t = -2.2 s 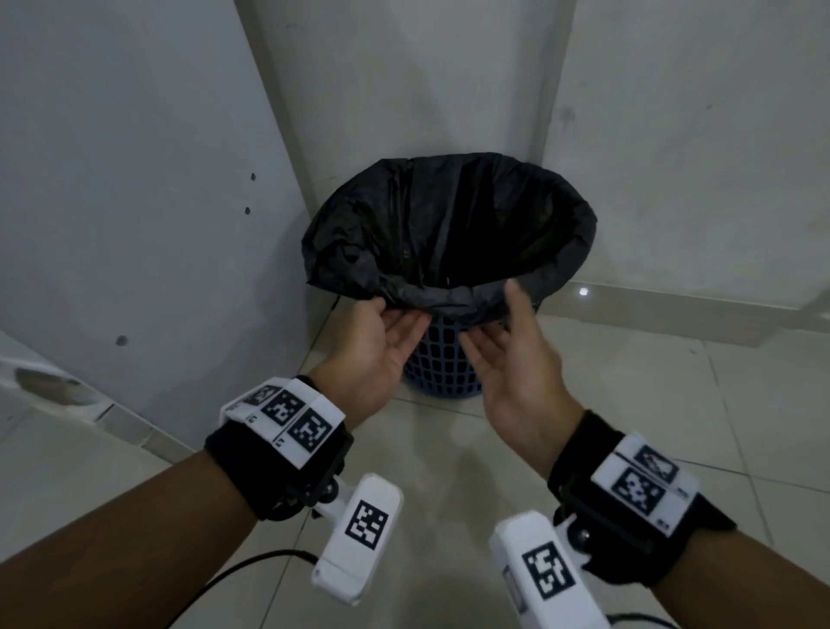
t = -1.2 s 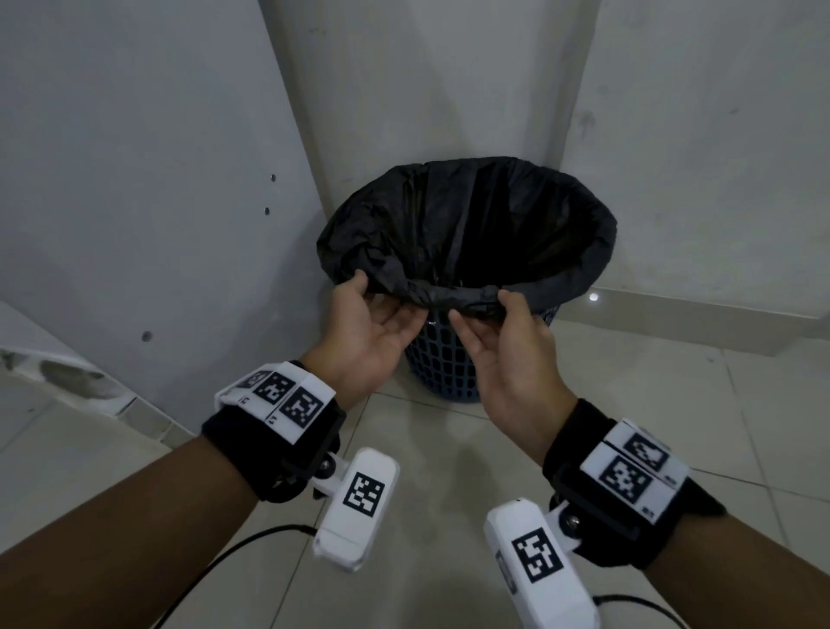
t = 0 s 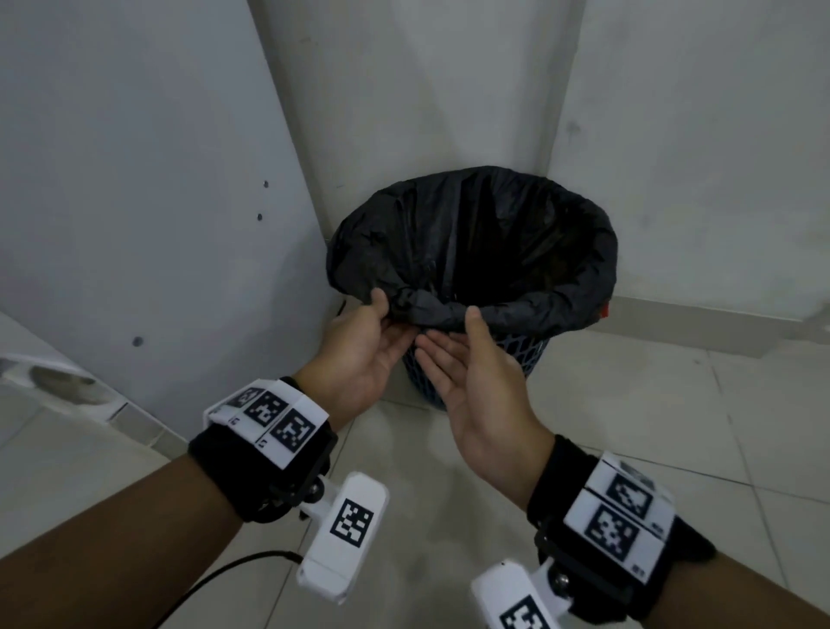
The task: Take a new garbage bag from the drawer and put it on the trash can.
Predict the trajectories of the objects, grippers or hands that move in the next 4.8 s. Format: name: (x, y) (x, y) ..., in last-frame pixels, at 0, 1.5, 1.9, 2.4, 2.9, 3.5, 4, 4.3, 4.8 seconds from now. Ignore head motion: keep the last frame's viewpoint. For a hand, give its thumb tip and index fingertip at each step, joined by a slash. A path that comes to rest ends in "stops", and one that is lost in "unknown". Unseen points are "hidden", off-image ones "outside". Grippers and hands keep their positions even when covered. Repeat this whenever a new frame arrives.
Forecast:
black garbage bag: (472, 249) (446, 256) (433, 254) (443, 260) (451, 262) (451, 260) (450, 257) (449, 247) (440, 239)
blue mesh trash can: (464, 340) (461, 345) (450, 340) (437, 357) (437, 358) (412, 323) stops
left hand: (384, 287)/(407, 290) (448, 306)/(442, 305) (468, 300)/(472, 300) (337, 317)/(373, 319) (307, 293)/(316, 282) (384, 329)/(398, 314) (419, 296)/(434, 309) (426, 289)/(428, 299) (392, 322)/(396, 290)
right hand: (469, 311)/(439, 319) (595, 249)/(561, 251) (564, 257)/(540, 254) (488, 325)/(455, 341) (489, 327)/(476, 333) (488, 328)/(495, 332) (464, 339)/(458, 338) (476, 341)/(463, 331) (524, 280)/(504, 277)

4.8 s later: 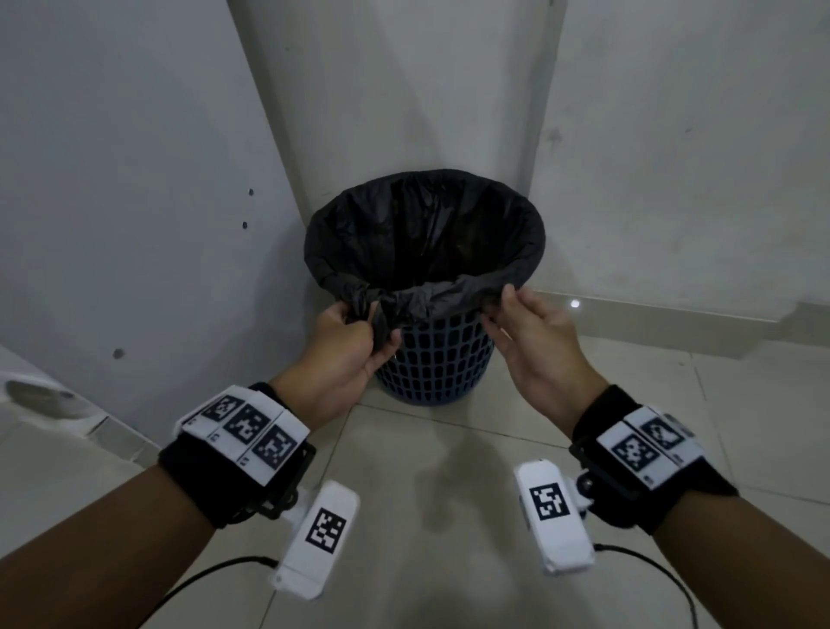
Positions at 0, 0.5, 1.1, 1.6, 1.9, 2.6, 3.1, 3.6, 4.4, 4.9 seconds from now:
black garbage bag: (425, 246) (425, 249) (398, 240) (404, 245) (404, 244) (403, 240) (404, 240) (404, 242) (406, 245) (403, 238)
left hand: (378, 329)/(382, 297) (385, 299)/(388, 299) (375, 295)/(390, 294) (374, 321)/(382, 308) (346, 289)/(373, 296) (358, 303)/(377, 292) (337, 293)/(351, 287) (363, 305)/(392, 304) (376, 312)/(392, 305) (357, 280)/(394, 292)
right hand: (508, 286)/(490, 284) (486, 292)/(467, 284) (440, 268)/(433, 280) (396, 330)/(394, 325) (400, 322)/(401, 311) (408, 285)/(394, 296) (409, 285)/(403, 291) (431, 286)/(408, 296) (445, 305)/(422, 302) (435, 299)/(412, 296)

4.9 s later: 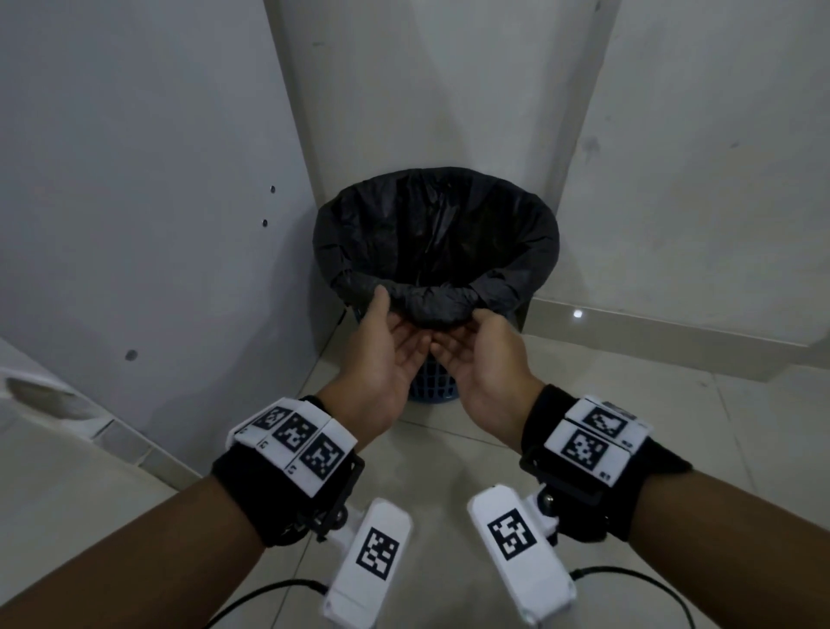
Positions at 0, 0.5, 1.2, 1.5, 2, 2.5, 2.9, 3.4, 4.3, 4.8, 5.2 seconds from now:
black garbage bag: (436, 245) (438, 242) (429, 240) (427, 239) (436, 241) (436, 239) (442, 241) (441, 242) (446, 242) (437, 241) (393, 259)
blue mesh trash can: (434, 338) (434, 338) (434, 338) (434, 338) (434, 338) (434, 338) (434, 338) (435, 336) (435, 337) (432, 338) (415, 353)
left hand: (385, 287)/(423, 301) (414, 302)/(426, 300) (385, 279)/(391, 284) (378, 284)/(381, 279) (407, 285)/(433, 293) (373, 285)/(398, 291) (355, 274)/(372, 274) (336, 261)/(348, 265) (318, 292)/(327, 291) (400, 308)/(417, 291) (447, 326)/(454, 288)
right hand: (466, 310)/(442, 306) (456, 310)/(442, 307) (477, 273)/(467, 290) (499, 284)/(486, 278) (441, 283)/(436, 297) (455, 291)/(439, 288) (486, 286)/(471, 284) (488, 284)/(473, 289) (494, 274)/(471, 289) (492, 281)/(480, 282) (500, 254)/(483, 261)

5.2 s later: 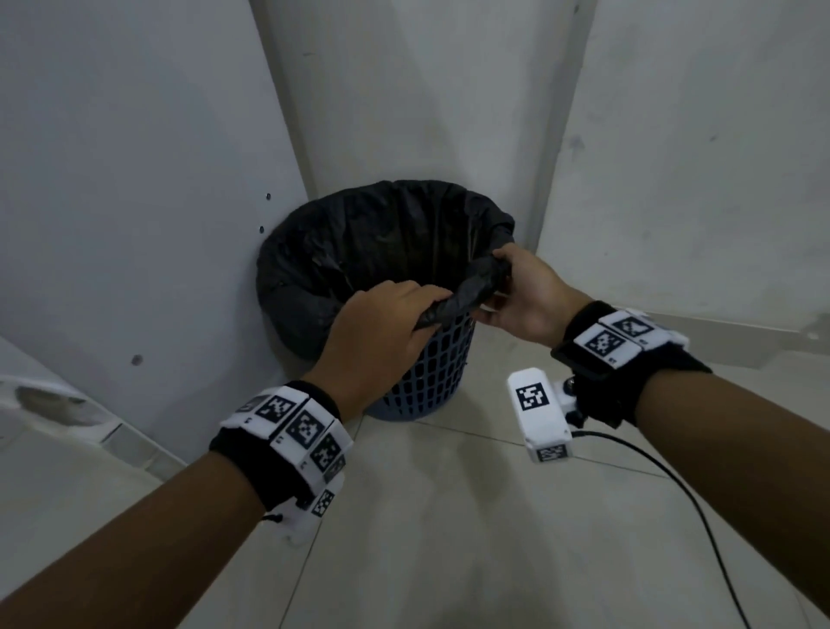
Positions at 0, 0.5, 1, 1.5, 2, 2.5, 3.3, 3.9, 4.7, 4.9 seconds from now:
black garbage bag: (386, 259) (388, 269) (392, 266) (397, 260) (400, 255) (399, 251) (414, 252) (420, 251) (430, 247) (428, 247)
blue mesh trash can: (409, 348) (388, 366) (394, 354) (394, 354) (394, 354) (394, 354) (415, 349) (418, 348) (426, 342) (425, 342)
left hand: (441, 322)/(447, 286) (301, 317)/(285, 319) (345, 338)/(354, 334) (359, 340)/(366, 336) (355, 330)/(365, 326) (329, 310)/(350, 309) (334, 300)/(364, 307) (321, 286)/(348, 290) (347, 298)/(358, 283) (332, 294)/(342, 282)
right hand: (490, 252)/(474, 259) (445, 324)/(421, 348) (391, 342)/(381, 355) (408, 341)/(396, 328) (417, 333)/(405, 314) (451, 289)/(426, 292) (471, 282)/(468, 282) (463, 289)/(456, 278) (489, 280)/(475, 270) (487, 280)/(476, 273)

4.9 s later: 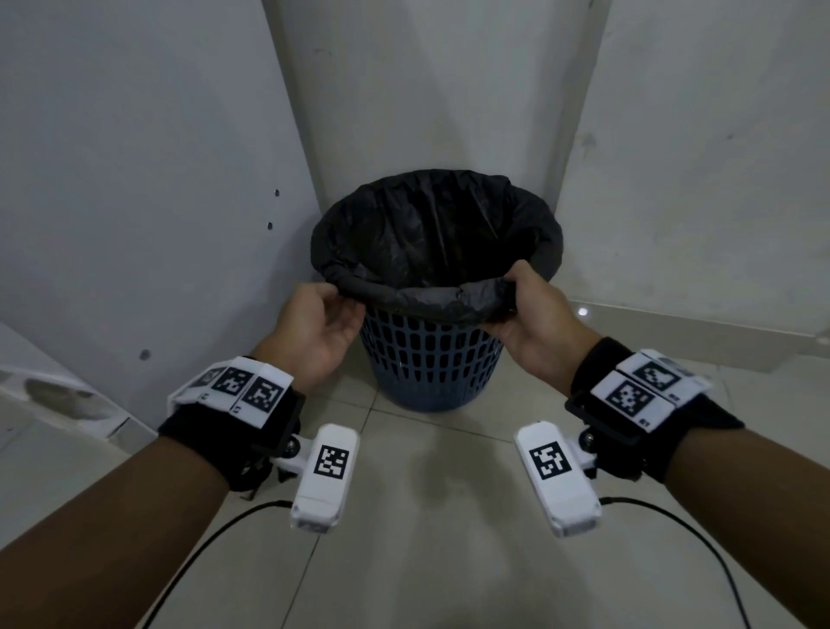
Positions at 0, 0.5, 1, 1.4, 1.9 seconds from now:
black garbage bag: (437, 245) (435, 259) (440, 263) stops
blue mesh trash can: (433, 341) (434, 355) (439, 362) (439, 365) (436, 369)
left hand: (340, 291)/(350, 279) (351, 293)/(349, 291) (349, 294)/(350, 289) (352, 296)/(352, 295) (302, 336)/(329, 348)
right hand: (497, 279)/(485, 272) (513, 287)/(497, 280) (535, 269)/(533, 269) (579, 277)/(547, 286) (513, 350)/(489, 376)

